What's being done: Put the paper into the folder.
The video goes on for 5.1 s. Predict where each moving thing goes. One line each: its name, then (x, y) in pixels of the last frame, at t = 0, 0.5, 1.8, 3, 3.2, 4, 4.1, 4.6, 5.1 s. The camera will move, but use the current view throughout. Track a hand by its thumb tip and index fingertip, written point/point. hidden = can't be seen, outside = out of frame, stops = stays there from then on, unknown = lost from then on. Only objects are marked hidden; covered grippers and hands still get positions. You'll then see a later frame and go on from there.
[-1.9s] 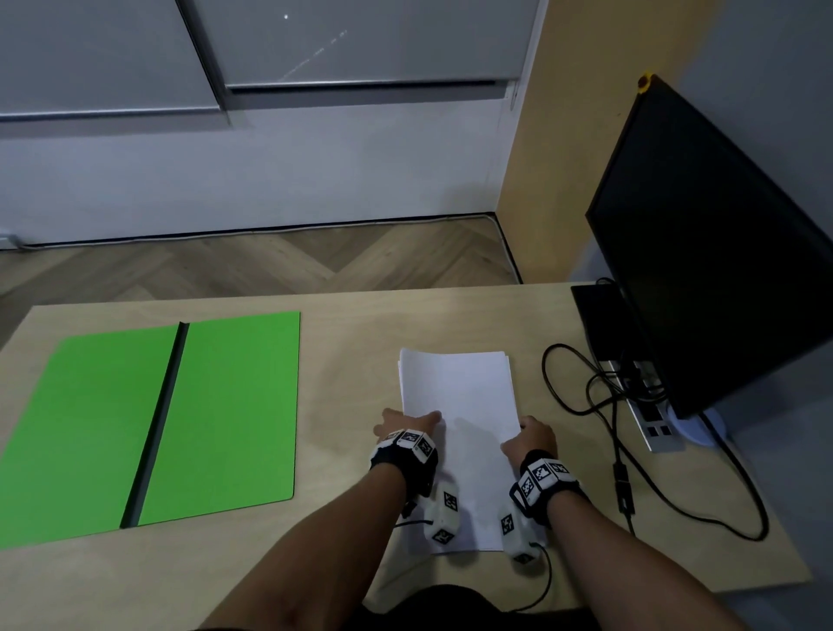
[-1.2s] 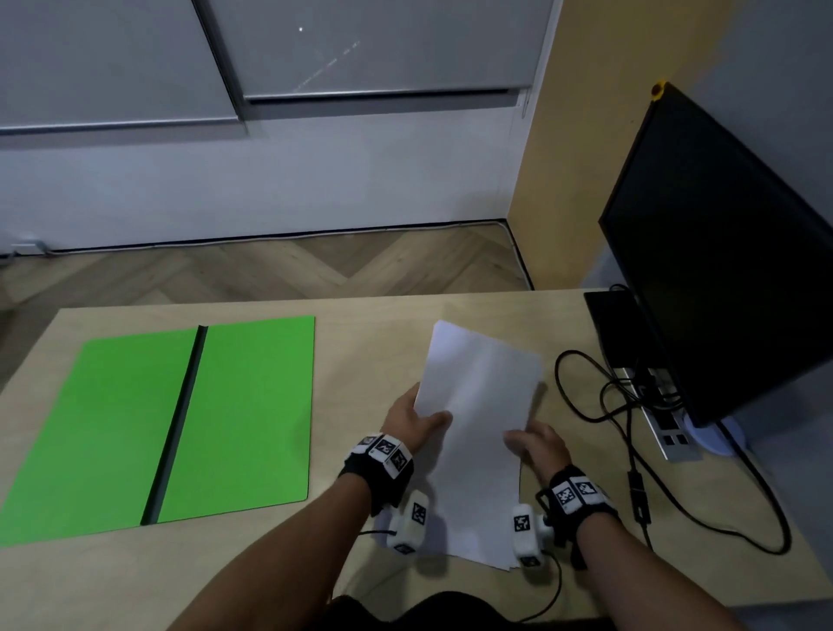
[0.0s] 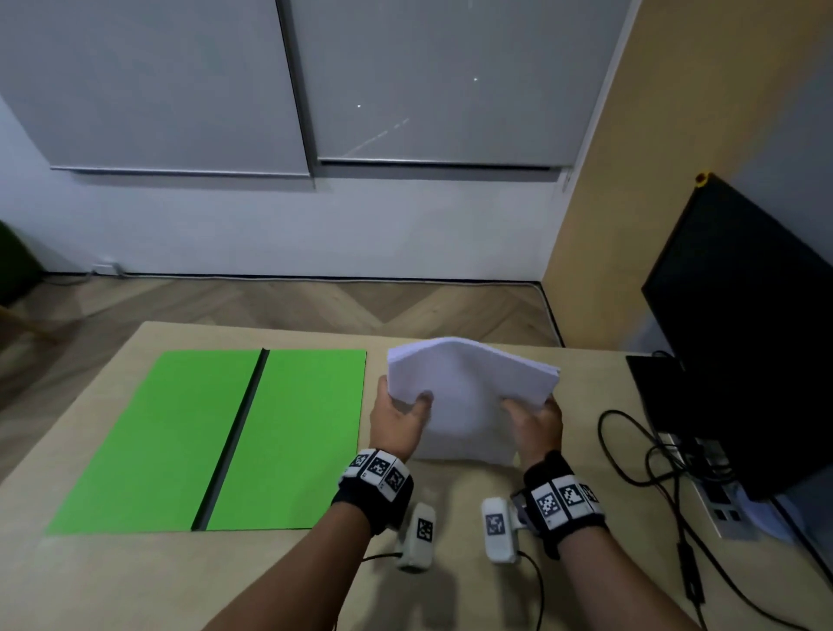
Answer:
stack of white paper: (467, 405) (464, 404) (468, 383) (425, 500) (431, 503) (442, 515) (440, 507) (451, 486) (486, 436)
left hand: (432, 396)/(410, 380) (426, 396)/(410, 377) (428, 364)/(413, 347) (369, 499)/(370, 527) (364, 509)/(340, 533) (371, 479)/(336, 478) (369, 470)/(325, 468) (379, 473)/(358, 458) (394, 451)/(384, 434)
right hand: (500, 400)/(510, 384) (504, 391)/(514, 371) (514, 362)/(525, 341) (491, 495)/(487, 494) (484, 512)/(497, 500) (492, 524)/(495, 508) (493, 515)/(492, 498) (519, 494)/(511, 478) (552, 461)/(560, 439)

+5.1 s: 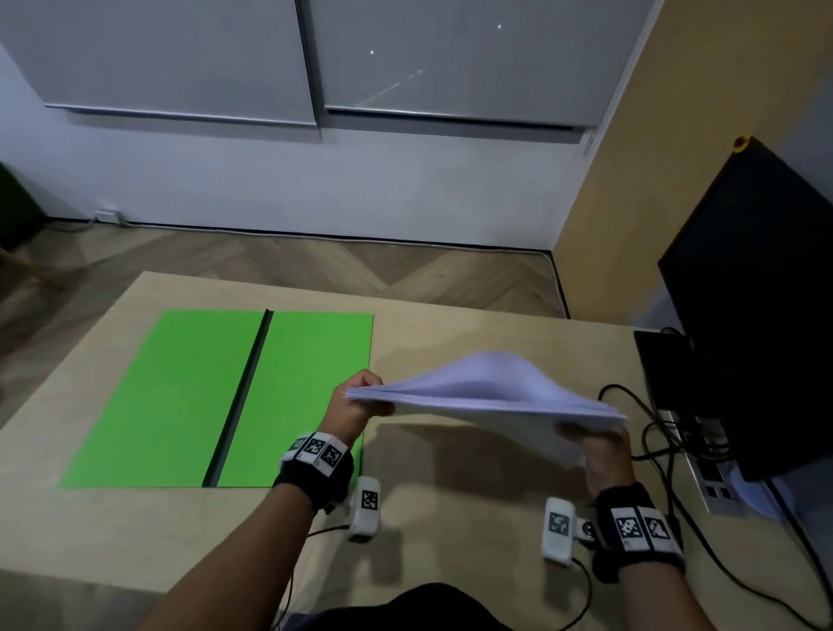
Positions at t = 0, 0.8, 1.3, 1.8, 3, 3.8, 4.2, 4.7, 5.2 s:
stack of white paper: (484, 405) (486, 418) (486, 413) (491, 415) (468, 452) (486, 387) (482, 382) (494, 390) (489, 395)
left hand: (390, 414)/(380, 396) (413, 427)/(405, 402) (418, 413)/(400, 395) (416, 428)/(412, 409) (430, 410)/(436, 386) (434, 319)/(411, 309) (429, 295)/(413, 314) (454, 305)/(435, 315) (447, 308)/(431, 324)
right hand: (549, 432)/(559, 412) (558, 433)/(570, 414) (560, 425)/(571, 413) (564, 432)/(574, 421) (504, 428)/(536, 366) (518, 361)/(526, 366) (515, 362)/(521, 362) (517, 377)/(528, 371) (510, 394)/(526, 383)

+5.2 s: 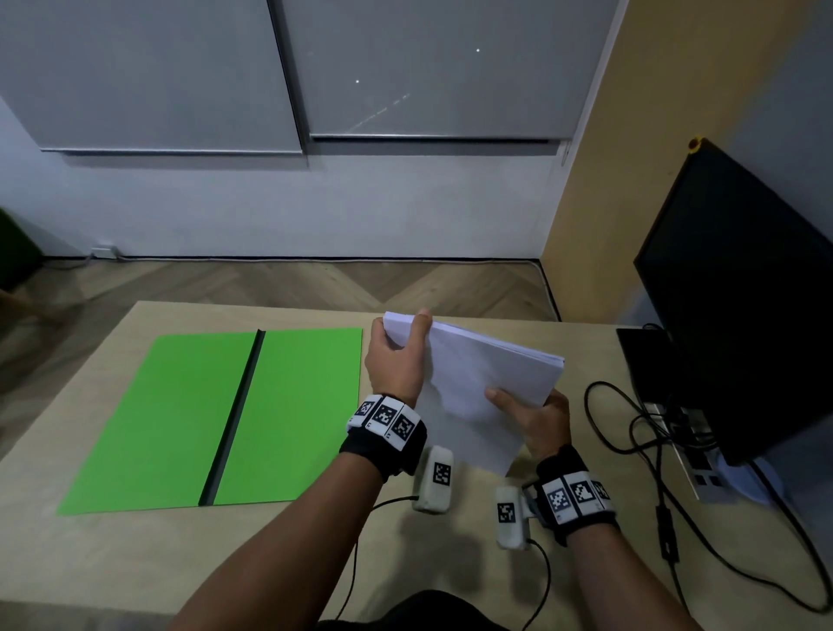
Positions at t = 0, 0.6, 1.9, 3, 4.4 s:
stack of white paper: (469, 394) (461, 408) (467, 400) (488, 385) (438, 382)
left hand: (423, 314)/(410, 330) (431, 384)/(418, 358) (442, 397)/(426, 378) (466, 381)/(450, 370) (403, 411)/(397, 393)
right hand: (489, 392)/(504, 381) (488, 398)/(497, 396) (484, 397)/(503, 394) (505, 381)/(521, 380) (455, 398)/(470, 383)

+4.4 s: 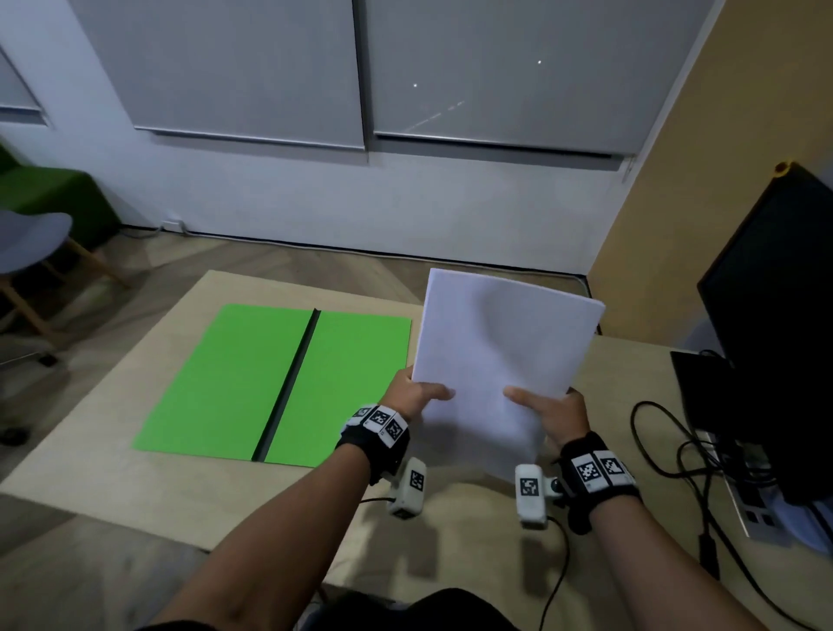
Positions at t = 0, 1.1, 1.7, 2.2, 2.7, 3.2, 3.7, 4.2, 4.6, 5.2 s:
stack of white paper: (492, 375) (343, 378) (349, 398) (343, 390) (338, 387) (338, 390) (337, 391) (351, 387) (354, 386) hidden
green folder with black spine: (290, 380) (290, 380) (290, 380) (290, 380) (290, 380) (290, 380) (282, 388) (270, 370) (273, 369) (353, 390)
left hand: (456, 397)/(450, 379) (307, 381)/(300, 378) (274, 426)/(275, 393) (260, 417)/(255, 389) (252, 425)/(241, 386) (231, 413)/(210, 384) (198, 388)/(162, 417) (184, 349)/(181, 345) (264, 345)/(271, 337) (306, 397)/(287, 383)
right hand: (508, 393)/(523, 380) (358, 416)/(364, 405) (357, 428)/(374, 429) (353, 422)/(367, 420) (350, 424)/(358, 417) (352, 419)/(366, 415) (349, 421)/(369, 419) (359, 416)/(404, 417) (389, 426)/(391, 410) (405, 397)/(401, 417)

